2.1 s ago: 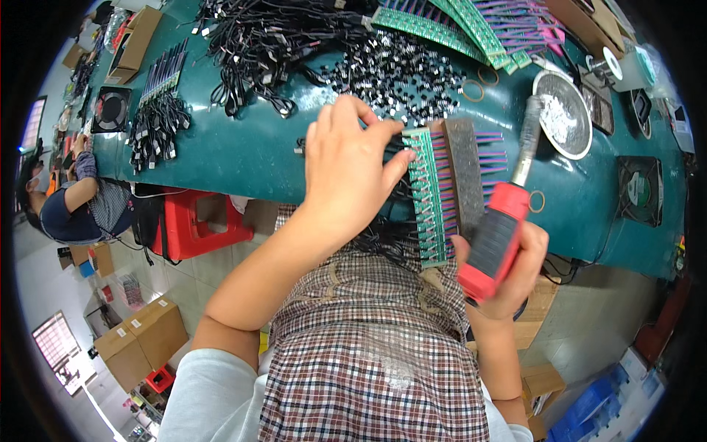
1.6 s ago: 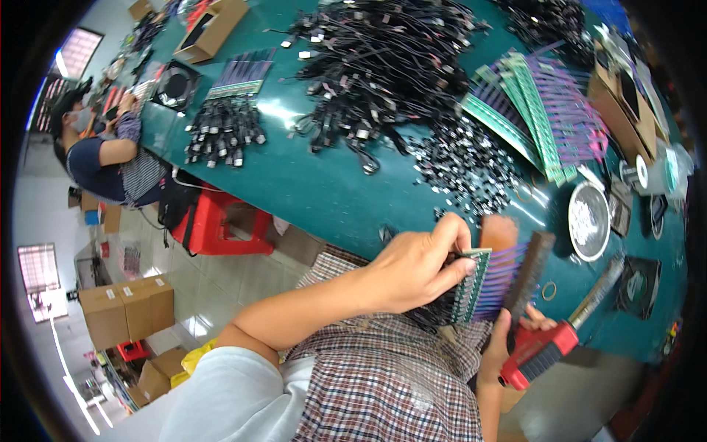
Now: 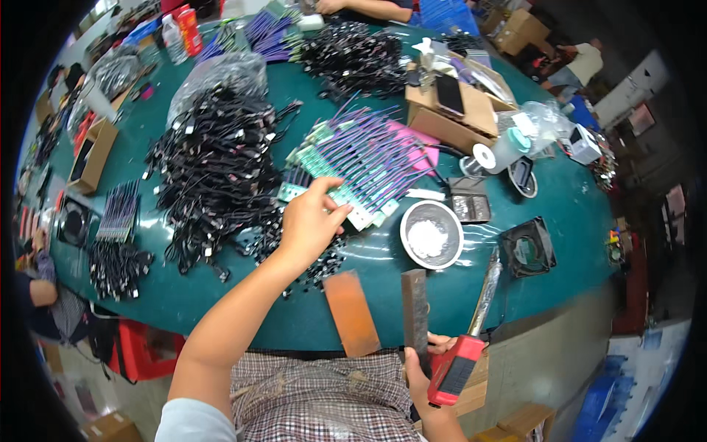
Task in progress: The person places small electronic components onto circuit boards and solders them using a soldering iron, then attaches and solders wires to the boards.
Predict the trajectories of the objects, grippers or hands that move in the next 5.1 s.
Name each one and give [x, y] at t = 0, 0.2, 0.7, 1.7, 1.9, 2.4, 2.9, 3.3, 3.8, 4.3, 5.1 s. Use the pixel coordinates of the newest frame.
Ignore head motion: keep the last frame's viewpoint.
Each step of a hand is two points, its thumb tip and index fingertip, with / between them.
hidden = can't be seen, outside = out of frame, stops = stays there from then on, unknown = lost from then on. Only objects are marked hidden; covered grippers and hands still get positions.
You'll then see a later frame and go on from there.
red and black soldering gun: [464, 351] [471, 353] [413, 342] [392, 323] [404, 323] [390, 318] [458, 335] [481, 348] [465, 362] [457, 368] [438, 368]
dark metal weight bar: [415, 318] [424, 323] [372, 317] [359, 312] stops
green circuit board strip with colored wires: [345, 182] [345, 205] [340, 317] [342, 317] [345, 315] [345, 317] [339, 319] stops
small black three-pin component: hidden hidden hidden hidden hidden hidden hidden hidden [280, 278] [296, 279] [311, 290]
left hand: [352, 207]/[343, 184] [344, 237]/[336, 219] [340, 348]/[333, 338] [343, 348]/[336, 339] [344, 346]/[337, 336] [342, 348]/[336, 339] [292, 292]/[290, 285] [286, 282]/[279, 280] [275, 274]/[271, 270] [289, 281]/[289, 274] [306, 293]/[306, 286]
right hand: [411, 354]/[442, 342] [413, 353]/[448, 344] [374, 347]/[408, 333] [367, 339]/[389, 324] [369, 337]/[396, 326] [364, 335]/[389, 318] [408, 350]/[436, 335] [433, 365]/[455, 344] [419, 383]/[437, 359] [411, 389]/[428, 373] [400, 407]/[413, 378]

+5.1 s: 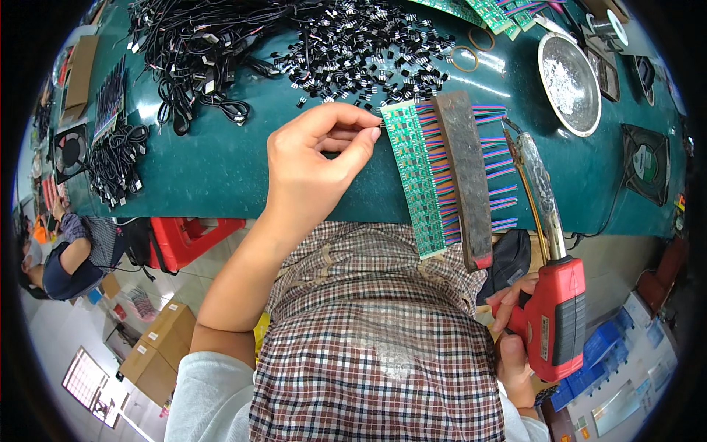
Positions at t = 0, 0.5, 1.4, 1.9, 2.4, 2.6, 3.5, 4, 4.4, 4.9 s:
red and black soldering gun: [557, 290] [537, 276] [521, 244] [522, 250] [533, 256] [531, 255] [550, 261] [548, 262] [550, 266] [543, 264]
small black three-pin component: hidden hidden hidden hidden hidden hidden [361, 123] [364, 126] [366, 123] [387, 132]
left hand: [371, 131]/[372, 119] [378, 131]/[377, 120] [382, 128]/[380, 116] [384, 128]/[381, 118] [384, 127]/[382, 117] [384, 127]/[381, 117] [333, 103]/[332, 91] [355, 126]/[354, 117] [360, 128]/[354, 119] [381, 140]/[378, 133]
right hand: [498, 340]/[517, 288] [480, 301]/[498, 282] [471, 277]/[489, 262] [473, 278]/[491, 268] [479, 282]/[498, 267] [478, 284]/[497, 264] [493, 285]/[510, 264] [503, 281]/[514, 267] [497, 286]/[507, 276] [489, 291]/[503, 272]

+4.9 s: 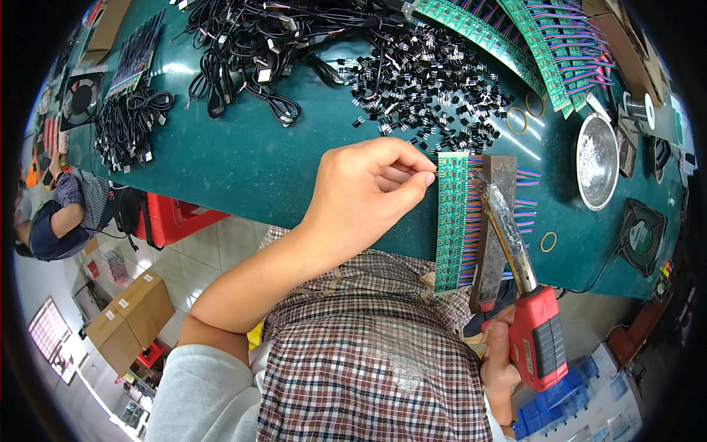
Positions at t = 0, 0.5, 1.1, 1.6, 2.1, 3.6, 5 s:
red and black soldering gun: [535, 313] [527, 307] [518, 301] [512, 303] [511, 307] [530, 312] [516, 309]
small black three-pin component: hidden hidden hidden hidden hidden [427, 149] [436, 181]
left hand: [425, 178]/[423, 170] [427, 178]/[418, 165] [422, 170]/[412, 150] [423, 171]/[411, 151] [423, 171]/[413, 152] [418, 143]/[423, 133] [422, 181]/[409, 166]
right hand: [482, 329]/[498, 314] [477, 326]/[488, 316] [470, 321]/[487, 310] [470, 320]/[484, 311] [478, 319]/[489, 313] [481, 325]/[496, 313] [470, 326]/[486, 318]

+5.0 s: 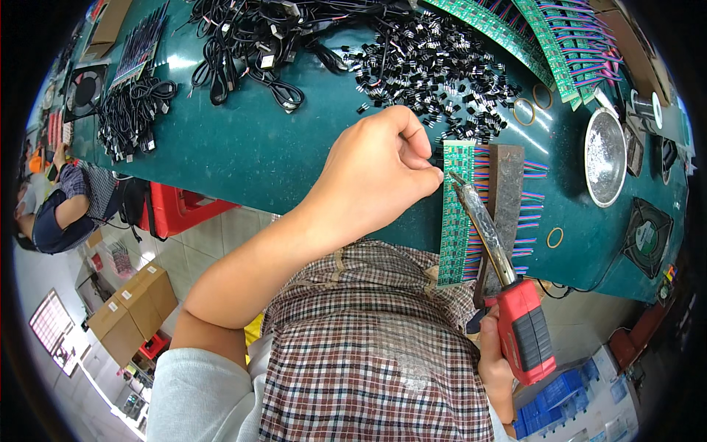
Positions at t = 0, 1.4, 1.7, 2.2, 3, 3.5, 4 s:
red and black soldering gun: [520, 306] [516, 309] [519, 310] [531, 313] [539, 319] [539, 320] [517, 317]
left hand: [427, 171]/[414, 156] [429, 170]/[417, 158] [431, 170]/[417, 159] [430, 169]/[415, 158] [409, 132]/[406, 124] [424, 178]/[424, 169] [430, 184]/[415, 161]
right hand: [474, 322]/[490, 314] [477, 322]/[488, 317] [477, 323]/[490, 319] [483, 328]/[499, 317] [489, 330]/[505, 316] [487, 333]/[503, 320] [474, 331]/[489, 320]

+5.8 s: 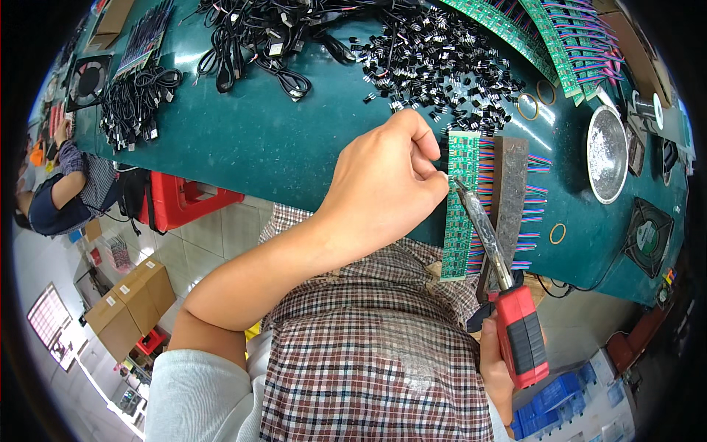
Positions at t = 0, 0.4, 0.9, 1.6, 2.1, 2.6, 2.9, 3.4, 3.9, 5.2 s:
red and black soldering gun: [516, 312] [527, 314] [625, 331] [616, 298] [536, 325] [515, 315] [514, 310] [513, 313] [511, 315] [523, 321]
small black three-pin component: hidden hidden hidden [432, 164] [445, 191] [447, 187] [448, 186] [448, 186] hidden [444, 184]
right hand: [486, 319]/[498, 314] [482, 326]/[499, 316] [606, 306]/[614, 293] [586, 297]/[597, 286] [489, 336]/[498, 326] [472, 330]/[489, 318] [474, 324]/[487, 319] [478, 323]/[491, 317] [481, 322]/[494, 318] [477, 332]/[493, 323]

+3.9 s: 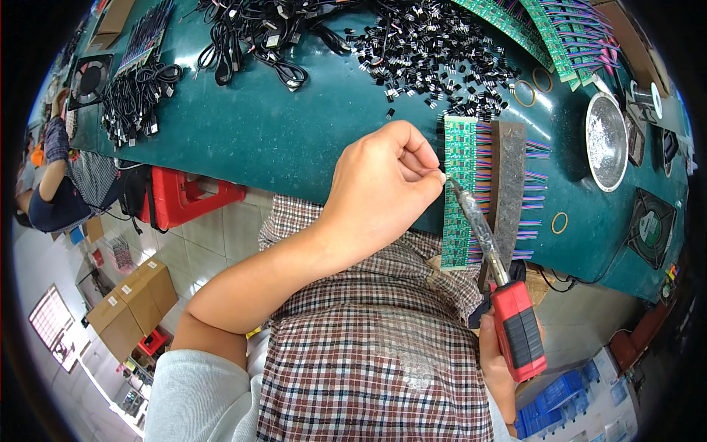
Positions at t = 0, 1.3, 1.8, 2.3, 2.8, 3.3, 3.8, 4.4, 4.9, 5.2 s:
red and black soldering gun: [513, 307] [526, 313] [530, 314] [529, 316] [517, 315] [512, 310] [509, 313] [512, 315] [523, 318] [526, 321]
small black three-pin component: [391, 112] [395, 113] [426, 167] [437, 189] stops
right hand: [482, 314]/[495, 311] [478, 326]/[495, 316] [481, 327]/[499, 314] [481, 329]/[500, 316] [475, 328]/[491, 317] [478, 320]/[491, 313] [482, 321]/[493, 315] [484, 320]/[496, 314] [480, 326]/[494, 319] [481, 329]/[497, 320]

